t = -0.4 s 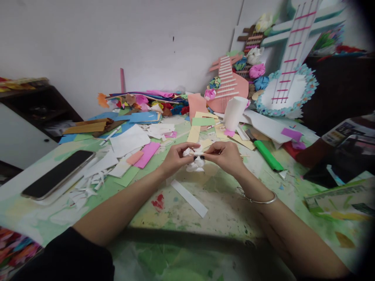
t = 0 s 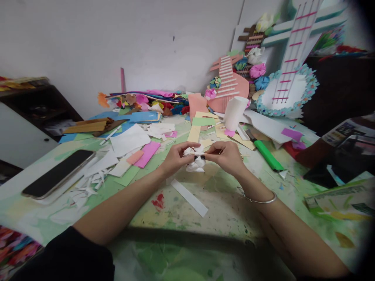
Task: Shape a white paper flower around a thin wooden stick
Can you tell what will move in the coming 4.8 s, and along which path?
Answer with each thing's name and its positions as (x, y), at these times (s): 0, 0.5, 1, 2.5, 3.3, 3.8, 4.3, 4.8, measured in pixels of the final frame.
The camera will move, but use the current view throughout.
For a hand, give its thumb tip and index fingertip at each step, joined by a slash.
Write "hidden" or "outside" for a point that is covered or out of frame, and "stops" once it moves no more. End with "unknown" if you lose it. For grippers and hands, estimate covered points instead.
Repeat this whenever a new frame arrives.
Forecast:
white paper flower: (195, 161) (195, 160) (195, 159) (192, 159) (192, 160) (191, 164) (196, 169) (196, 168)
left hand: (195, 159)/(200, 147) (195, 158)/(198, 143) (196, 159)/(198, 142) (193, 159)/(197, 149) (191, 145)/(196, 150) (197, 150)/(198, 150) (198, 156)/(201, 152) (199, 154)/(201, 151)
right hand: (203, 155)/(206, 156) (202, 154)/(207, 156) (202, 154)/(207, 156) (212, 151)/(200, 144) (207, 151)/(196, 146) (205, 151)/(197, 144) (202, 152)/(205, 158) (203, 153)/(208, 157)

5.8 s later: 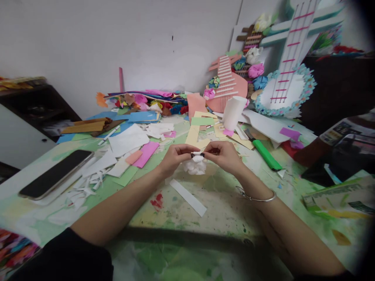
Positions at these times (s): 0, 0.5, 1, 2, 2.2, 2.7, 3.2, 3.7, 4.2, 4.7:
white paper flower: (195, 164) (194, 156) (194, 154) (193, 153) (193, 153) (193, 152) (184, 144) (196, 158) (198, 160) (198, 161)
thin wooden stick: hidden (204, 150) (201, 148) (200, 147) (200, 147) (200, 146) (210, 143) (204, 147) (205, 147) hidden
left hand: (193, 157)/(199, 151) (195, 162)/(200, 148) (196, 155)/(196, 149) (196, 156)/(195, 149) (196, 156)/(194, 150) (195, 154)/(193, 149) (187, 143)/(185, 139) (198, 156)/(198, 152) (200, 160)/(201, 153) (200, 161)/(201, 154)
right hand: (203, 154)/(205, 156) (205, 152)/(208, 154) (206, 151)/(209, 153) (206, 150)/(209, 152) (206, 151)/(209, 152) (207, 150)/(209, 150) (215, 148)/(215, 148) (210, 150)/(207, 148) (212, 150)/(201, 147) (212, 151)/(199, 145)

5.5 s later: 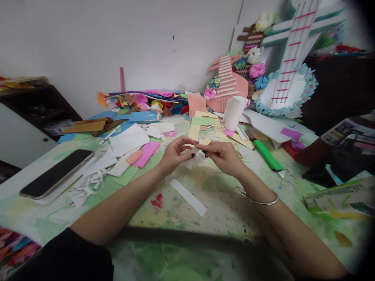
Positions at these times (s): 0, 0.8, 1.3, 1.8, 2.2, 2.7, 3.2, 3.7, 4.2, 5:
white paper flower: (193, 158) (194, 165) (195, 163) (195, 163) (196, 164) (196, 165) (194, 161) (195, 163) stops
left hand: (196, 154)/(195, 145) (197, 153)/(196, 147) (194, 146)/(191, 149) (195, 148)/(192, 150) (197, 152)/(194, 151) (196, 154)/(196, 152) (196, 152)/(196, 150) (196, 152)/(199, 151) (196, 156)/(195, 157) (197, 154)/(199, 153)

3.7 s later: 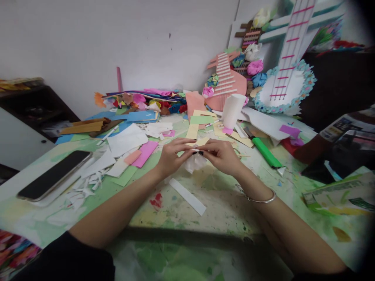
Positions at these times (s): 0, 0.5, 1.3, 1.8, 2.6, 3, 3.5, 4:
white paper flower: (194, 162) (193, 164) (193, 164) (194, 162) (194, 161) (194, 159) (193, 152) (194, 152)
left hand: (194, 151)/(198, 149) (194, 155)/(193, 156) (195, 153)/(198, 152) (192, 150)/(196, 155) (192, 153)/(195, 151) (192, 150)/(195, 147) stops
right hand: (202, 151)/(193, 149) (203, 153)/(193, 152) (202, 151)/(192, 151) (201, 151)/(194, 151) (204, 152)/(192, 150) (204, 150)/(192, 151) (208, 146)/(195, 146) (209, 145)/(196, 146)

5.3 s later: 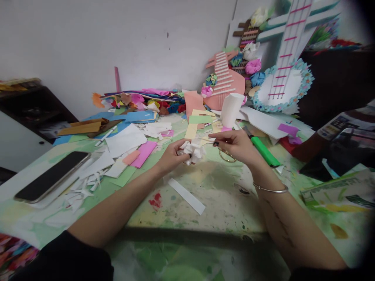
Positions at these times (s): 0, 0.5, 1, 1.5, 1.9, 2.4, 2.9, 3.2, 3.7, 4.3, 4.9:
white paper flower: (192, 151) (197, 157) (196, 155) (196, 154) (196, 154) (195, 157) (195, 159) (193, 157) (195, 157) (193, 154) (195, 159)
thin wooden stick: (210, 141) (206, 144) (205, 143) (204, 142) (205, 142) (204, 140) (211, 139) (208, 139) (206, 148) hidden hidden
left hand: (190, 156)/(195, 146) (193, 162)/(199, 148) (193, 161)/(199, 146) (194, 159)/(199, 146) (192, 161)/(198, 146) (188, 161)/(198, 150) (188, 163)/(199, 153) (188, 161)/(197, 152) (189, 163)/(198, 152) (190, 146)/(194, 142) (193, 148)/(194, 150)
right hand: (217, 143)/(209, 136) (215, 146)/(199, 142) (208, 143)/(198, 140) (209, 143)/(198, 140) (214, 145)/(199, 139) (209, 144)/(199, 137) (206, 144)/(202, 143) (211, 139)/(206, 148) (214, 151)/(198, 140) (212, 152)/(194, 145) (210, 153)/(192, 146)

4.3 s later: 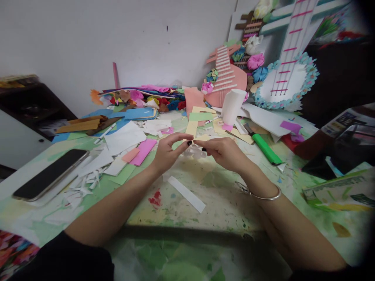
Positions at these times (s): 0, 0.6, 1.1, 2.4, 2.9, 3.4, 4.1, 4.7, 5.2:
white paper flower: (193, 151) (195, 156) (195, 156) (193, 158) (191, 158) stops
thin wooden stick: hidden hidden (199, 146) (224, 146) (224, 144) (219, 153) (188, 143) (187, 143) hidden
left hand: (191, 143)/(194, 139) (194, 145)/(195, 147) (195, 147)/(195, 148) (193, 151)/(196, 141) (192, 145)/(195, 143) (194, 145)/(196, 141) (194, 145)/(195, 141) (192, 145)/(194, 142) (191, 144)/(192, 148)
right hand: (212, 149)/(194, 142) (211, 150)/(193, 143) (205, 149)/(194, 139) (208, 149)/(195, 146) (206, 149)/(192, 147) (205, 146)/(193, 143) (206, 147)/(193, 143) (205, 146)/(192, 142) (204, 144)/(193, 144)

